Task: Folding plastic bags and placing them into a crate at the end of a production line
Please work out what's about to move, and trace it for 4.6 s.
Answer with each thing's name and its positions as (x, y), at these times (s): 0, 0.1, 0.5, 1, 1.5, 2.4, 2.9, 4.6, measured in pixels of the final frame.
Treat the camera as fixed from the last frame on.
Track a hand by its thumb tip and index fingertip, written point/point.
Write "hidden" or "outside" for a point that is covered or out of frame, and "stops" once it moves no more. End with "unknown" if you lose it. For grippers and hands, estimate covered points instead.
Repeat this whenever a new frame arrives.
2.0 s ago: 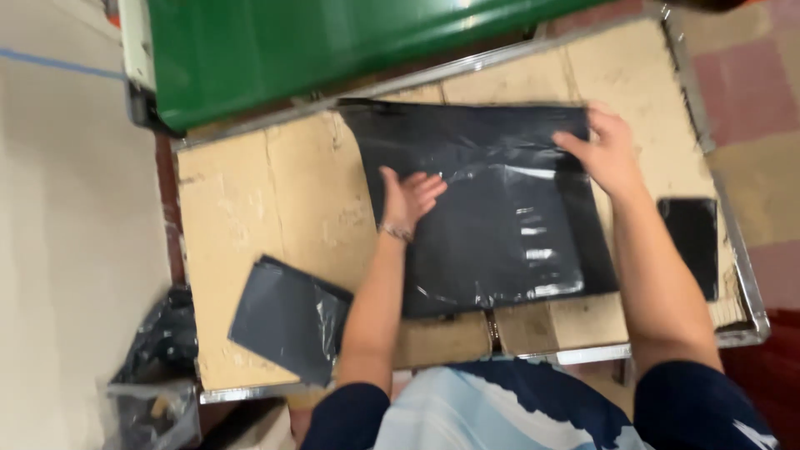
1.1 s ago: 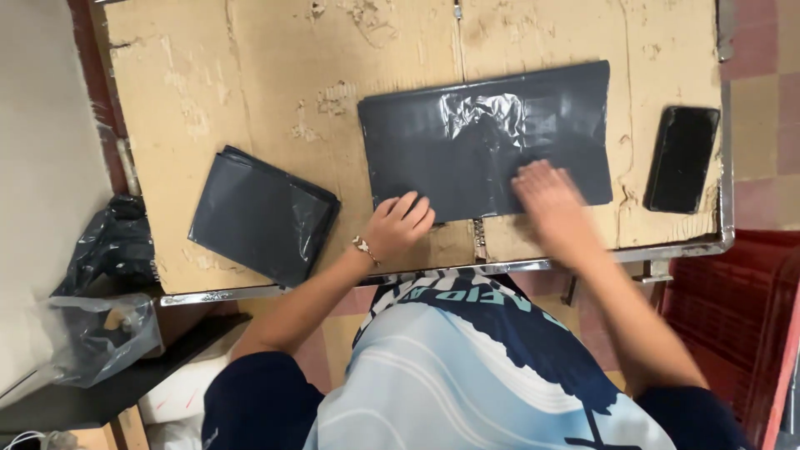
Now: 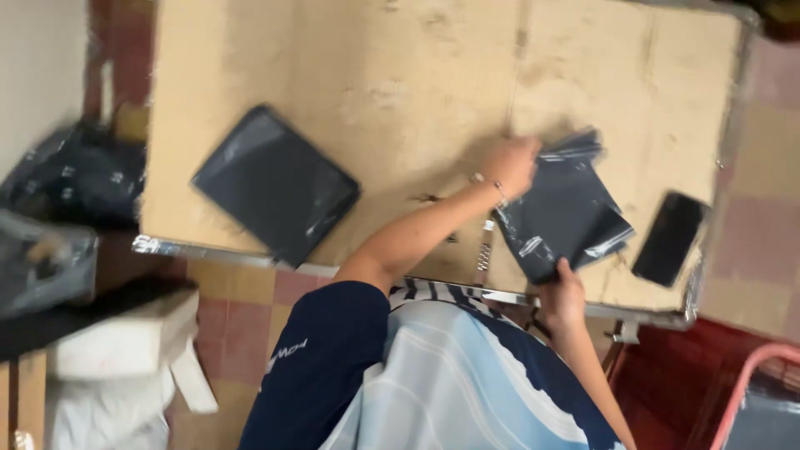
dark gray plastic bag: (562, 210) (564, 221) (331, 166) (289, 177) (287, 174) (518, 320) outside hidden
left hand: (534, 170)/(530, 157) (532, 190)/(534, 178) (246, 157)/(239, 157) (235, 138)/(226, 142) (285, 159)/(245, 116) (501, 361)/(511, 333) (561, 331)/(564, 333) (371, 234)/(370, 235)
right hand: (556, 256)/(552, 251) (552, 258)/(551, 254) (391, 208)/(392, 196) (314, 215)/(319, 201) (284, 256)/(267, 214) (555, 369)/(591, 348) outside (665, 349)/(677, 351)

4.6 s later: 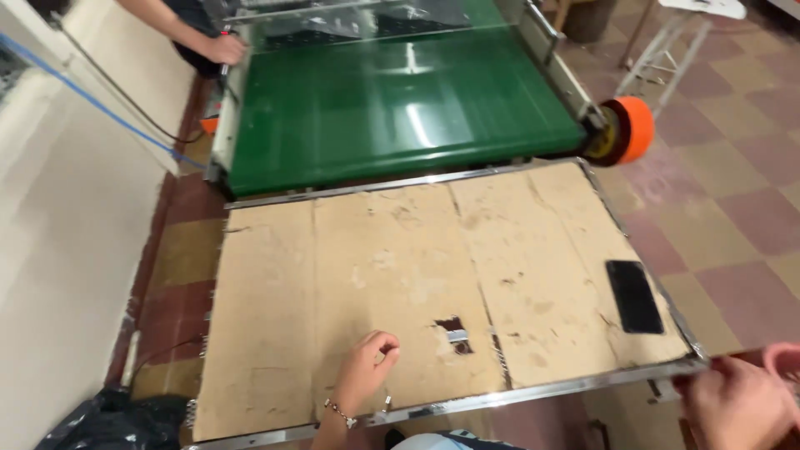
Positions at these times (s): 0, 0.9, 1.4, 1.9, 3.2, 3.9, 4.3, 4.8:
dark gray plastic bag: hidden hidden hidden (261, 60) (228, 293) (306, 287) (308, 287) (314, 285)
left hand: (396, 350)/(395, 351) (330, 312)/(328, 318) (334, 311)/(331, 313) (339, 256)/(339, 258) (287, 415)/(294, 413) (258, 336)/(239, 343) (266, 393)/(258, 400) (359, 296)/(341, 273)
right hand: (688, 383)/(699, 381) (471, 309)/(486, 292) unknown

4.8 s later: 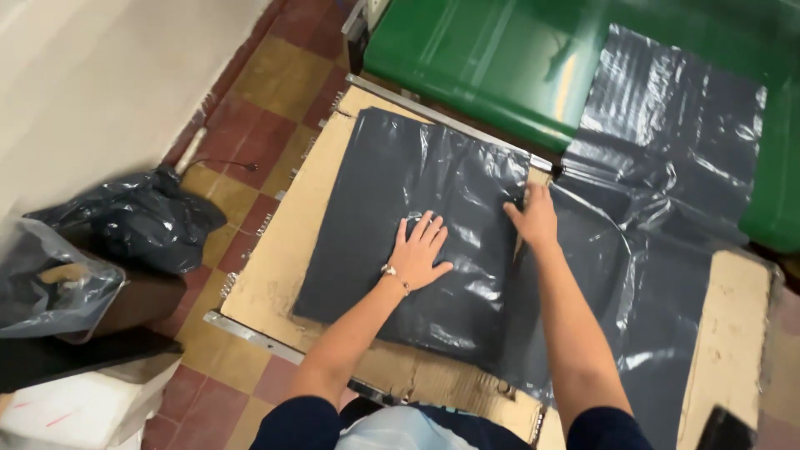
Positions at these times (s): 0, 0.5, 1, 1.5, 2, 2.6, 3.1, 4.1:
dark gray plastic bag: (419, 238) (421, 235) (412, 294) (409, 304) (404, 346) (369, 308) (384, 319) (384, 319)
dark gray plastic bag: (638, 225) (638, 225) (638, 225) (638, 225) (638, 225) (631, 300) (646, 301) outside
left hand: (450, 266)/(445, 229) (418, 209)/(426, 201) (350, 223)/(347, 210) (332, 338)/(338, 311) (381, 342)/(378, 344) (350, 287)/(340, 263) (498, 400)/(532, 361) outside
right hand: (506, 207)/(527, 189) (499, 187)/(514, 183) (488, 340)/(477, 333) (457, 371)/(461, 336) (380, 412)/(378, 399) (616, 411)/(644, 416) (638, 418)/(655, 431) outside

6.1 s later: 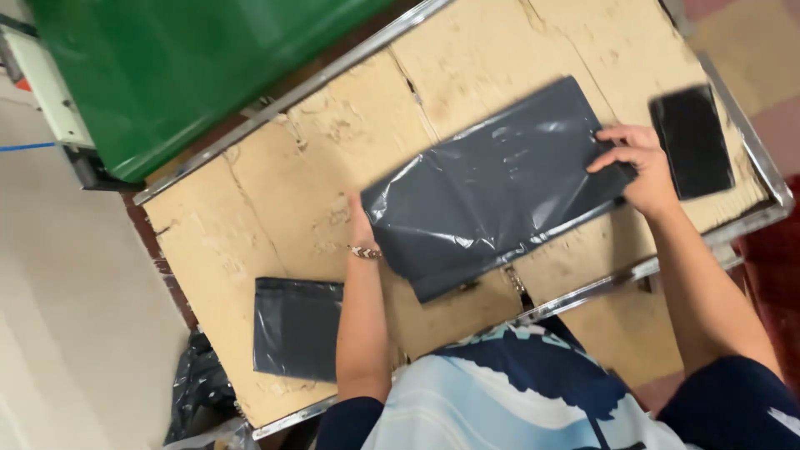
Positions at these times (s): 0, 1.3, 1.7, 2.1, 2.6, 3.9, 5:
dark gray plastic bag: (494, 188) (551, 194) (562, 182) (515, 245) (328, 330) (308, 330) (379, 374)
left hand: (353, 192)/(385, 185) (474, 166)/(471, 182) (505, 162)/(490, 152) (421, 314)/(406, 297) (264, 335)/(264, 338) (272, 338)/(261, 333) (369, 385)/(375, 376)
right hand: (596, 163)/(591, 165) (586, 231)/(575, 234) (595, 224)/(581, 226) (524, 218)/(530, 218) (379, 318)/(375, 303) (356, 333)/(360, 328) (431, 367)/(413, 329)

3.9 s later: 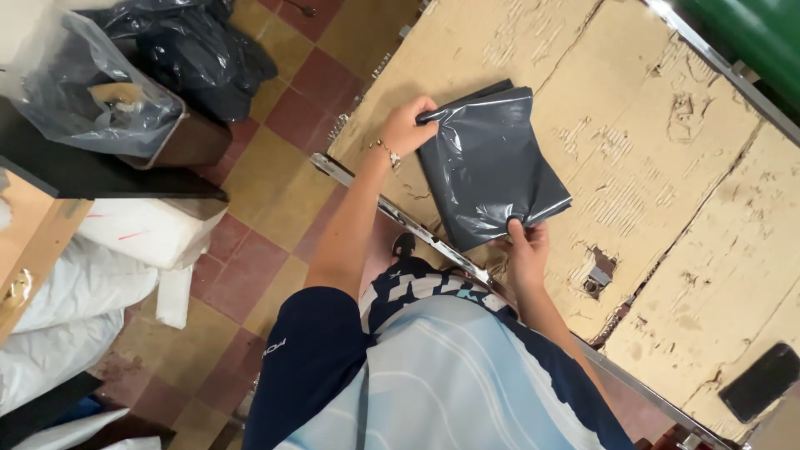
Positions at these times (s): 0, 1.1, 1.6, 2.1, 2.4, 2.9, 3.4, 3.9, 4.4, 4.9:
dark gray plastic bag: (494, 169) (610, 280) outside outside outside hidden hidden hidden hidden hidden
left hand: (438, 128)/(435, 112) (607, 279)/(642, 284) (738, 441)/(748, 440) outside outside/(743, 448) (604, 321)/(596, 322) (494, 195)/(488, 198) (506, 146)/(498, 150) (507, 141)/(499, 144) (585, 60)/(578, 60)
right hand: (515, 218)/(523, 219) (632, 319)/(646, 285) outside outside outside (674, 317)/(707, 309) (632, 262)/(661, 258) (629, 261)/(660, 255) (625, 255)/(651, 250) (704, 190)/(714, 184)

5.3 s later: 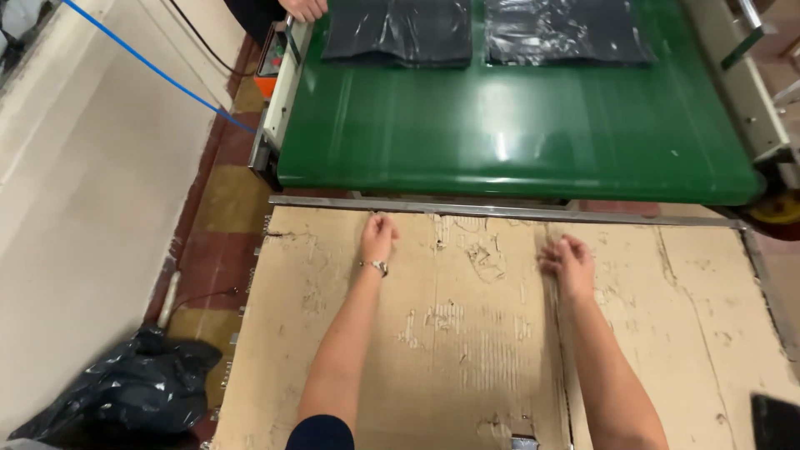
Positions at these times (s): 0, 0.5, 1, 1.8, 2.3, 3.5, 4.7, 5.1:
dark gray plastic bag: (398, 31) (388, 112) (367, 259) (376, 329) (380, 321) (381, 310) (378, 391) (401, 447)
dark gray plastic bag: (565, 31) (585, 116) (605, 262) stops
left hand: (389, 217)/(389, 221) (341, 204)/(362, 205) (313, 395)/(330, 382) (291, 373)/(270, 355) (281, 416)/(275, 422) (390, 337)/(386, 322) (324, 438)/(323, 436) (375, 404)/(384, 409)
right hand: (561, 240)/(563, 237) (572, 207)/(559, 211) (465, 369)/(489, 332) (472, 334)/(478, 331) (481, 366)/(487, 363) (434, 212)/(445, 206) outside/(358, 428) outside

